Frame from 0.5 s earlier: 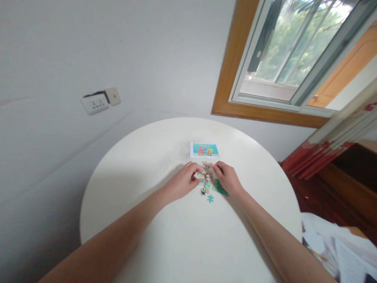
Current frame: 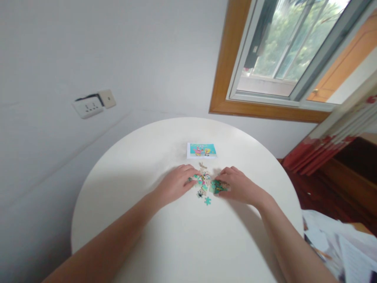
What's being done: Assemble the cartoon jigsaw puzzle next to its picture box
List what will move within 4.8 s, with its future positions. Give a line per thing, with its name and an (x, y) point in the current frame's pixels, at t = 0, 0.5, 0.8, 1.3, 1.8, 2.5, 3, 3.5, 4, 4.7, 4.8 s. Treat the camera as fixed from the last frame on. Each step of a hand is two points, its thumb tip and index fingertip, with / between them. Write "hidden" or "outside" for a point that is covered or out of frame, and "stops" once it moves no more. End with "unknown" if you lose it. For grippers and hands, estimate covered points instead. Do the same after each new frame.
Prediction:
left hand: (196, 181)/(201, 177) (202, 187)/(200, 181) (200, 180)/(197, 182) (199, 174)/(196, 182) (199, 174)/(195, 182) (200, 176)/(200, 179) (196, 172)/(201, 170) (195, 174)/(201, 169) (197, 173)/(203, 171) (199, 178)/(202, 174) (199, 179)/(202, 177)
right hand: (218, 193)/(213, 183) (219, 196)/(220, 186) (219, 187)/(220, 188) (214, 189)/(212, 179) (217, 177)/(213, 179) (205, 182)/(203, 181) (209, 177)/(206, 179) (206, 182)/(203, 184) (205, 180)/(206, 183) (212, 174)/(212, 178) (210, 177)/(210, 181)

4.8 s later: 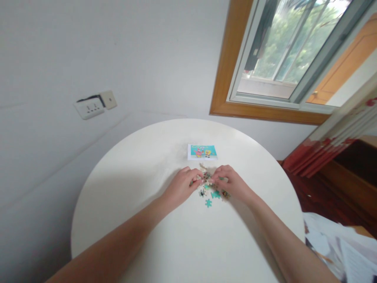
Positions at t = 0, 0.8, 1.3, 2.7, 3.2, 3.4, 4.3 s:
left hand: (200, 180)/(203, 179) (199, 179)/(202, 177) (200, 181)/(203, 179) (203, 183)/(206, 180) (206, 189)/(211, 184) stops
right hand: (211, 179)/(211, 183) (216, 179)/(213, 185) (228, 191)/(221, 177) (221, 189)/(216, 187) (223, 193)/(217, 189) (221, 194)/(219, 190) (224, 191)/(221, 192)

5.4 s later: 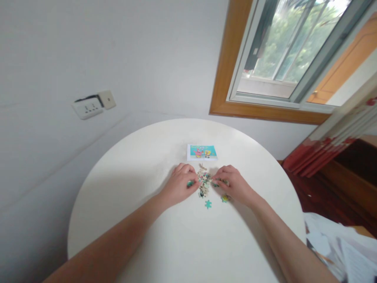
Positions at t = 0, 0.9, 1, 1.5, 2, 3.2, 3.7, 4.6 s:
yellow-green jigsaw piece: (225, 198) (225, 198) (225, 198) (225, 198) (226, 204) (232, 219) stops
left hand: (199, 182)/(196, 186) (208, 191)/(208, 185) (208, 191)/(208, 186) (198, 176)/(203, 172) (205, 197)/(201, 186) (200, 184)/(201, 186) (196, 196)/(198, 188) (202, 199)/(206, 184)
right hand: (218, 180)/(213, 180) (220, 180)/(214, 178) (221, 178)/(215, 175) (215, 183)/(208, 181) (215, 192)/(210, 188) (216, 188)/(214, 188) (215, 193)/(210, 188) (211, 199)/(204, 184)

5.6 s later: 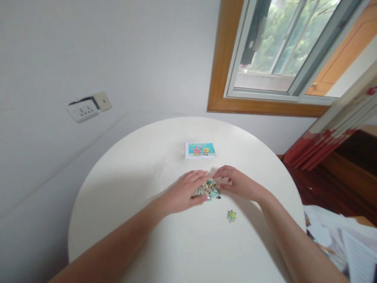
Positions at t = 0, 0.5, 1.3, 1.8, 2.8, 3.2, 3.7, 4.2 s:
pile of jigsaw puzzle pieces: (208, 189) (209, 190) (210, 190) (211, 189) (203, 186) (202, 186) stops
left hand: (207, 198)/(211, 178) (208, 200)/(214, 186) (205, 185)/(207, 186) (205, 192)/(206, 189) (199, 178)/(203, 177) (197, 176)/(202, 176) (191, 174)/(194, 174) (191, 195)/(199, 185)
right hand: (221, 186)/(213, 180) (237, 219)/(234, 216) (215, 185)/(209, 185) (214, 179)/(210, 182) (214, 179)/(210, 182) (217, 178)/(210, 178) (219, 184)/(213, 182) (217, 192)/(211, 190)

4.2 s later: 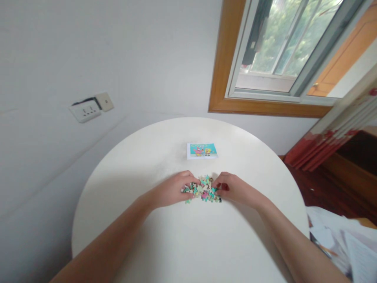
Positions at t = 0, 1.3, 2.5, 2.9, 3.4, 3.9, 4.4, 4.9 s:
small mint-green jigsaw piece: hidden hidden hidden hidden (207, 179) (211, 176) (227, 164) (227, 163)
left hand: (194, 195)/(201, 186) (201, 193)/(210, 188) (201, 188)/(208, 185) (199, 186)/(204, 181) (200, 181)/(199, 184) (198, 178)/(197, 182) (197, 177)/(195, 181) (195, 175)/(195, 180)
right hand: (219, 193)/(213, 191) (221, 187)/(217, 189) (210, 182)/(210, 185) (209, 181)/(209, 184) (209, 181)/(210, 186) (215, 172)/(217, 179) (231, 161)/(232, 164) (233, 165)/(228, 163)

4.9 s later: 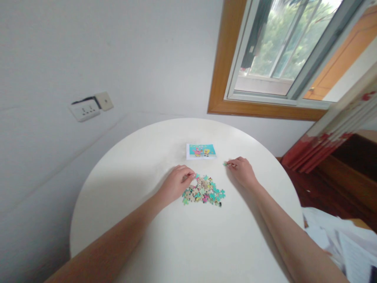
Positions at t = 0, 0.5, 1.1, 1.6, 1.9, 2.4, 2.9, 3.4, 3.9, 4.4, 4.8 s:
small pale green jigsaw piece: hidden hidden hidden hidden hidden hidden (207, 189) (224, 170) (233, 166) stops
left hand: (194, 175)/(194, 180) (198, 177)/(198, 181) (195, 177)/(199, 178) (195, 182)/(200, 180) (197, 185)/(202, 181) (199, 188)/(205, 186) (199, 189)/(204, 190) (199, 189)/(204, 190) (199, 189)/(204, 190) (200, 188)/(204, 189) (200, 187)/(203, 187)
right hand: (231, 166)/(227, 164) (210, 176)/(206, 179) (211, 175)/(212, 182) (209, 185)/(206, 184) (213, 184)/(206, 184) (215, 194)/(206, 191) (213, 190)/(208, 191) (226, 170)/(225, 175) (237, 167)/(235, 167) (231, 169)/(227, 168) (220, 193)/(217, 191)

